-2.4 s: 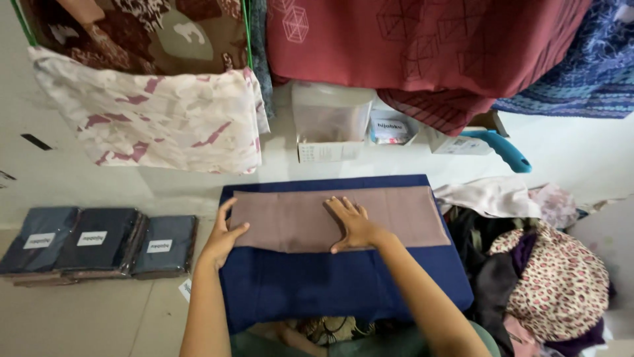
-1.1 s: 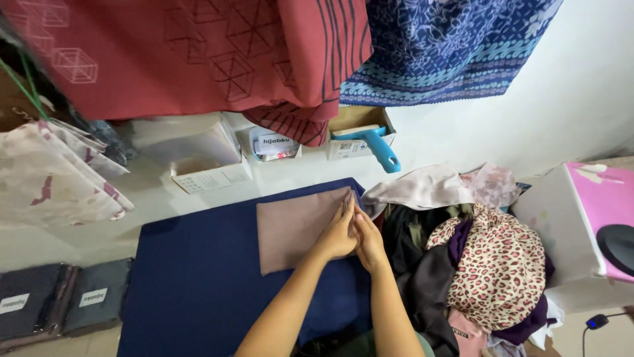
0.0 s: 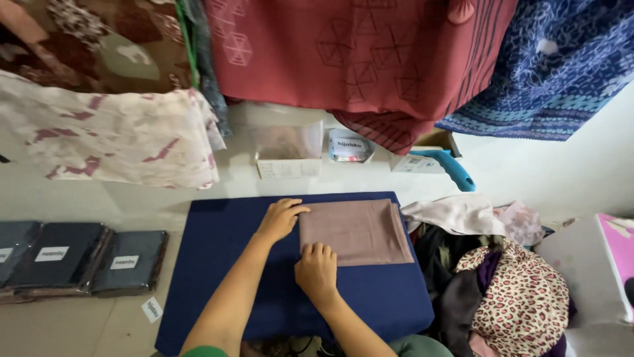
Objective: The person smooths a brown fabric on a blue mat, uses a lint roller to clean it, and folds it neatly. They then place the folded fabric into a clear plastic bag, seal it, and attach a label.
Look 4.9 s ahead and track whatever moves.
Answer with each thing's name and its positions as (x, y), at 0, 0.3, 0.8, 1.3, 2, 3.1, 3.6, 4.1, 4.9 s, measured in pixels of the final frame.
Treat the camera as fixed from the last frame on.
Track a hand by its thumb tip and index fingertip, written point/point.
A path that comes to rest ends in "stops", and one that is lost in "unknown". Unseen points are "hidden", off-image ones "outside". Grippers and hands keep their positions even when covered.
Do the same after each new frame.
brown fabric: (355, 232) (345, 219) (314, 241) (294, 280) (293, 253) (290, 235) (300, 267) (288, 264) (321, 277)
left hand: (295, 217)/(309, 210) (305, 207)/(308, 205) (287, 182)/(278, 170) (280, 339)/(284, 332) (262, 247)/(265, 246) (266, 234)/(252, 229) (274, 273)/(268, 272) (274, 255)/(263, 260) (308, 237)/(306, 229)
right hand: (304, 261)/(309, 255) (354, 232)/(354, 227) (365, 168)/(366, 164) (348, 309)/(344, 313) (322, 236)/(328, 238) (322, 220)/(326, 214) (328, 268)/(332, 270) (287, 242)/(284, 228) (320, 270)/(313, 242)

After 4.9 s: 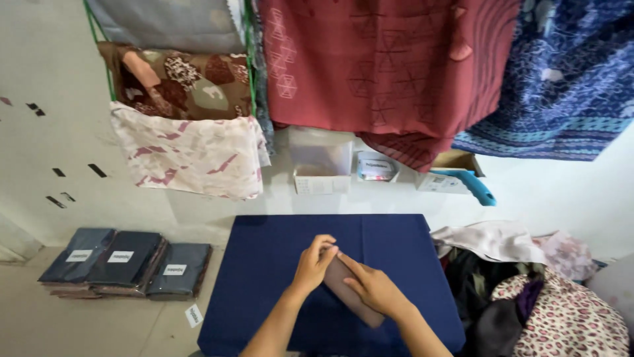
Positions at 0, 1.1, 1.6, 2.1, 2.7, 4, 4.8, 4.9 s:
brown fabric: (347, 288) (401, 281) (401, 281) (401, 280) (402, 281) (362, 298) (341, 287) (339, 287)
clear plastic bag: hidden (331, 154) (325, 149) (303, 255) (281, 282) (291, 285) (312, 267) (310, 267)
left hand: (335, 249)/(334, 242) (350, 140)/(337, 145) (318, 116)/(319, 111) (306, 283)/(309, 283) (294, 298)/(283, 302) (321, 276)/(321, 275) (295, 269)/(295, 267) (293, 281)/(282, 283)
right hand: (346, 280)/(340, 253) (407, 270)/(404, 256) (405, 271)/(404, 256) (409, 271)/(406, 258) (409, 272)/(407, 258) (362, 292)/(355, 285) (343, 287)/(344, 270) (343, 287)/(344, 268)

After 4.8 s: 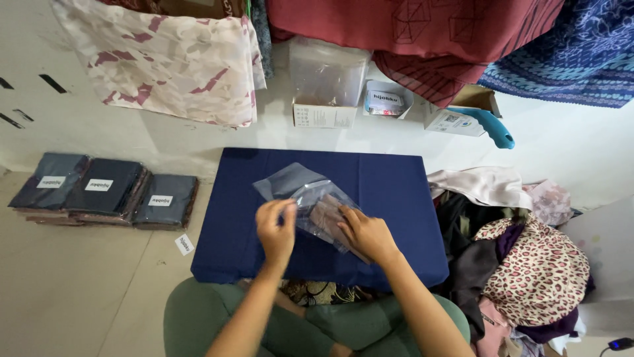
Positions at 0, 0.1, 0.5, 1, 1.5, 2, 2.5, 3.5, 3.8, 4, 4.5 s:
brown fabric: (337, 224) (335, 224) (333, 217) (345, 221) (344, 223) (343, 226) (332, 215) (301, 191) (299, 192) (308, 202) (318, 211)
clear plastic bag: (309, 204) (307, 204) (308, 197) (310, 199) (312, 203) (314, 203) (311, 199) (312, 200) (312, 201) (318, 206) (329, 210)
left hand: (292, 205)/(292, 203) (289, 217)/(277, 219) (322, 222)/(288, 213) (303, 219)/(275, 218) (340, 215)/(343, 195) (339, 224)/(345, 201) (344, 222)/(345, 199) (342, 223)/(348, 202) (339, 215)/(346, 195) (310, 188)/(315, 174) (314, 193)/(310, 175)
right hand: (339, 224)/(341, 208) (339, 225)/(341, 207) (338, 217)/(334, 199) (334, 254)/(341, 219) (328, 272)/(331, 235) (337, 278)/(334, 236) (336, 254)/(333, 232) (313, 227)/(314, 215) (315, 232)/(318, 220) (332, 234)/(322, 210) (333, 197)/(340, 179)

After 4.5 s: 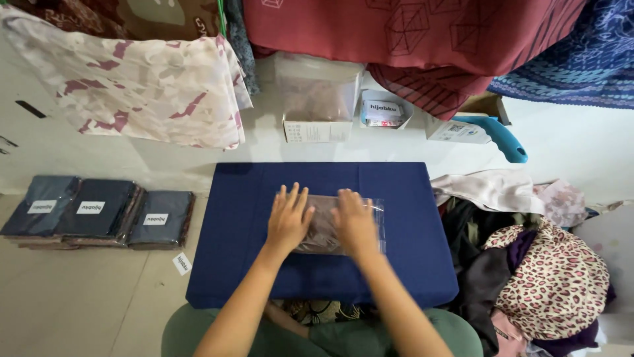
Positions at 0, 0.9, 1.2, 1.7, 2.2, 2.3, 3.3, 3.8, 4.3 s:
brown fabric: (318, 225) (315, 224) (306, 221) (304, 221) (319, 229) (320, 236) (320, 228) stops
clear plastic bag: (329, 225) (325, 225) (325, 224) (324, 227) (331, 234) (329, 239) (323, 249) (322, 232) (320, 229)
left hand: (313, 207)/(307, 189) (318, 215)/(312, 193) (358, 255)/(353, 226) (352, 257)/(346, 248) (314, 217)/(313, 215) (305, 208)/(304, 205) (297, 275)/(300, 273) (297, 265)/(298, 266) (294, 257)/(292, 257)
right hand: (333, 211)/(339, 191) (350, 219)/(358, 196) (395, 231)/(397, 216) (388, 231)/(387, 220) (370, 242)/(386, 205) (366, 236)/(379, 200) (361, 275)/(357, 272) (358, 247)/(359, 251) (356, 235)/(359, 243)

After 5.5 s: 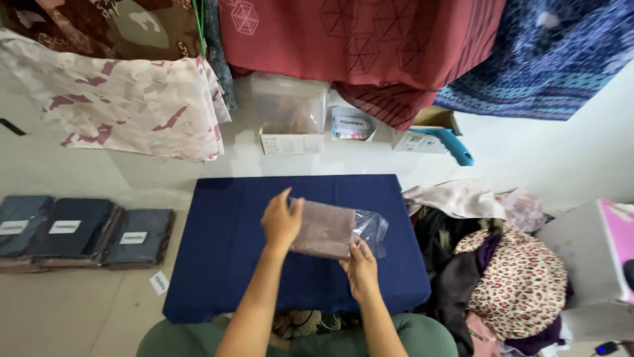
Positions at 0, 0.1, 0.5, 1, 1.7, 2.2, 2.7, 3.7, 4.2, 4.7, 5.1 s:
brown fabric: (323, 229) (318, 229) (291, 243) (285, 250) stops
clear plastic bag: (337, 230) (332, 230) (305, 242) (304, 245) (304, 245) (304, 245) (304, 245) (300, 249) stops
white hijabku label: (352, 123) (352, 123) (352, 123) (352, 123) (357, 131) (395, 224) (357, 234) (327, 240) (333, 233) (334, 230) (322, 238)
left hand: (300, 201)/(289, 188) (290, 221)/(278, 209) (276, 239)/(268, 224) (305, 244)/(294, 221) (304, 247)/(294, 224) (303, 242)/(291, 219) (300, 243)/(290, 221) (319, 257)/(315, 223) (322, 253)/(313, 223) (314, 263)/(309, 236) (311, 266)/(309, 239)
right hand: (350, 244)/(351, 234) (348, 244)/(346, 233) (344, 247)/(351, 237) (370, 173)/(371, 163) (358, 133)/(364, 139) (384, 224)/(391, 232) (361, 233)/(359, 225) (336, 237)/(336, 235) (342, 236)/(341, 233) (342, 231)/(343, 228) (328, 242)/(330, 236)

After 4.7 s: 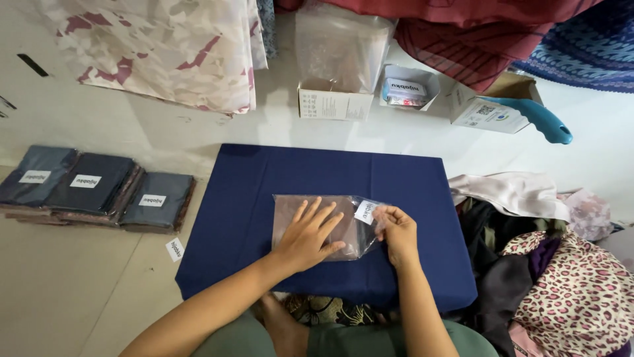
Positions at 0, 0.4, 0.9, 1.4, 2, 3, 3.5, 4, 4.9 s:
brown fabric: (314, 227) (314, 227) (314, 227) (314, 227) (314, 227) (314, 227) (314, 227) (319, 232) (353, 161)
clear plastic bag: (329, 227) (330, 227) (328, 227) (329, 228) (325, 228) (324, 228) (334, 229) (343, 228) (367, 162)
white hijabku label: (368, 212) (354, 219) (342, 223) (335, 230) (326, 232) (322, 235) (319, 234) hidden hidden
left hand: (345, 244)/(341, 214) (341, 248)/(341, 218) (340, 243)/(339, 213) (338, 244)/(332, 210) (338, 244)/(333, 211) (337, 242)/(330, 209) (337, 245)/(333, 210) (359, 222)/(341, 211) (332, 162)/(327, 149)
right hand: (376, 214)/(377, 210) (359, 224)/(363, 218) (349, 229)/(352, 220) (350, 237)/(344, 225) (344, 239)/(338, 234) (339, 238)/(331, 232) (394, 229)/(389, 210) (387, 245)/(392, 219) (366, 189)/(386, 160)

